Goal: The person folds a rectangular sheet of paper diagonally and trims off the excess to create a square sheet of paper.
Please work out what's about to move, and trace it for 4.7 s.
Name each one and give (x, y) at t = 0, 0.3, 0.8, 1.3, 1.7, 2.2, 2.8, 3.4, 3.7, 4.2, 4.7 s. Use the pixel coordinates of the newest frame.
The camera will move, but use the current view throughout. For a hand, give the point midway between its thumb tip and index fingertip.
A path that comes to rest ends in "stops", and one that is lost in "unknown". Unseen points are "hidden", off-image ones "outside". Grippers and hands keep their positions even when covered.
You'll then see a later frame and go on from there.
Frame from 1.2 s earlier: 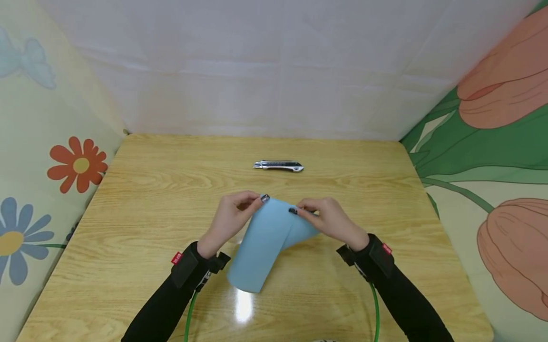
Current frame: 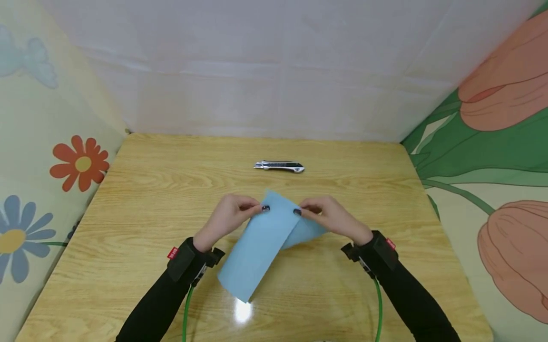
light blue paper sheet: (267, 239) (271, 252) (289, 216) (292, 219) (292, 225) (289, 232) (293, 236) (291, 232) (291, 231) stops
left hand: (256, 211) (268, 224) (241, 204) (238, 196) (239, 200) (238, 203) (238, 209) (232, 201) (233, 201) (234, 206) (238, 209)
right hand: (291, 214) (298, 233) (316, 213) (316, 216) (315, 208) stops

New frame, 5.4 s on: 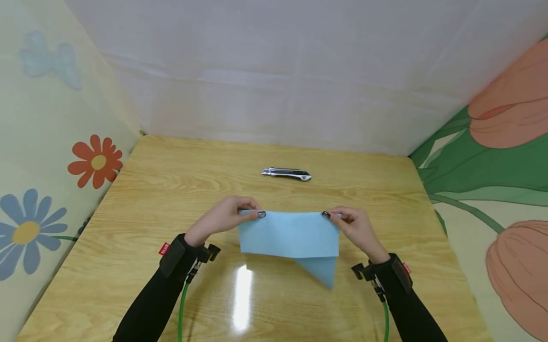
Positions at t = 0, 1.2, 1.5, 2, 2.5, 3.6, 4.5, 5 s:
left hand: (251, 218) (256, 216) (261, 216) (265, 222) (272, 221) (276, 218) (262, 217) (246, 216)
right hand: (319, 216) (300, 222) (298, 222) (293, 222) (291, 222) (284, 220) (305, 221) (314, 222)

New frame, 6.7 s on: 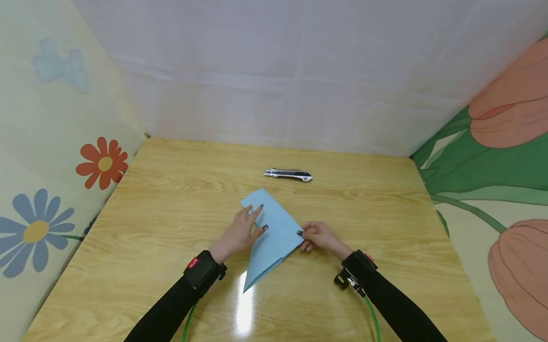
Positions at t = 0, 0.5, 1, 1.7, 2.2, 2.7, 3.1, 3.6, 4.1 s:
black and silver utility knife: (289, 175) (289, 175) (289, 175) (287, 174) (288, 175) (292, 176) (299, 176) (301, 198) (307, 226)
left hand: (253, 219) (266, 242) stops
right hand: (294, 237) (289, 246) (299, 215) (289, 174) (289, 176) (291, 180) (295, 184) (295, 207) (300, 234)

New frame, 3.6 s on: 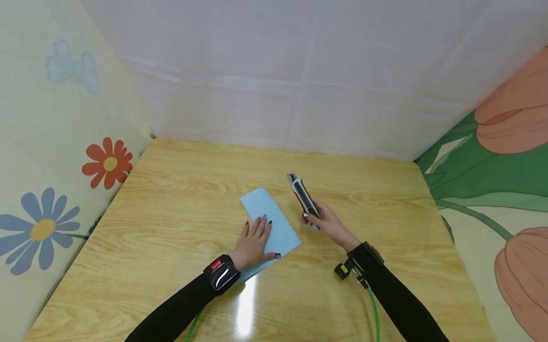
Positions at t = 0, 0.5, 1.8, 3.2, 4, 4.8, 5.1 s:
black and silver utility knife: (305, 200) (311, 228) (312, 243) (316, 247) (316, 248) (322, 250) (321, 247)
right hand: (299, 209) (304, 237) (306, 249) (307, 250) (309, 254) (321, 256) (321, 253)

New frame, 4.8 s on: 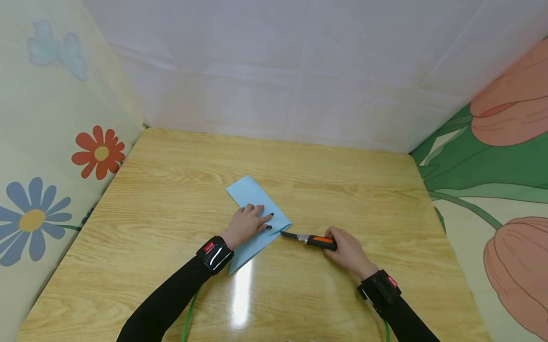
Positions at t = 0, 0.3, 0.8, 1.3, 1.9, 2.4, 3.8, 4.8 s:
black and silver utility knife: (319, 241) (318, 238) (319, 238) (318, 240) (315, 243) (311, 249) (308, 261) (308, 259)
right hand: (318, 247) (318, 245) (318, 244) (315, 246) (311, 251) (307, 260) (303, 270) (303, 267)

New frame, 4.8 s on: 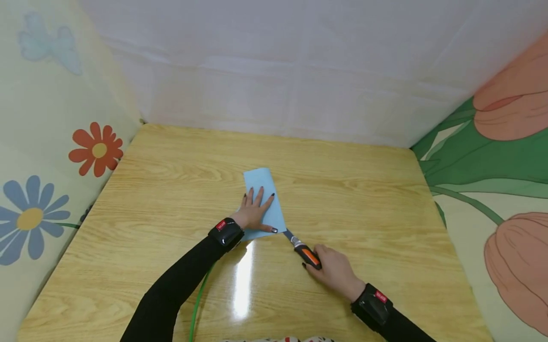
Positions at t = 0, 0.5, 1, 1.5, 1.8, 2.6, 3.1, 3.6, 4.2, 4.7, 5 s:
black and silver utility knife: (307, 256) (309, 256) (306, 261) (305, 261) (306, 258) (307, 254) (307, 247) (306, 242) (305, 233) (302, 229) (305, 228)
right hand: (302, 264) (305, 265) (302, 271) (301, 271) (301, 269) (301, 262) (300, 256) (300, 250) (299, 242) (297, 238) (299, 237)

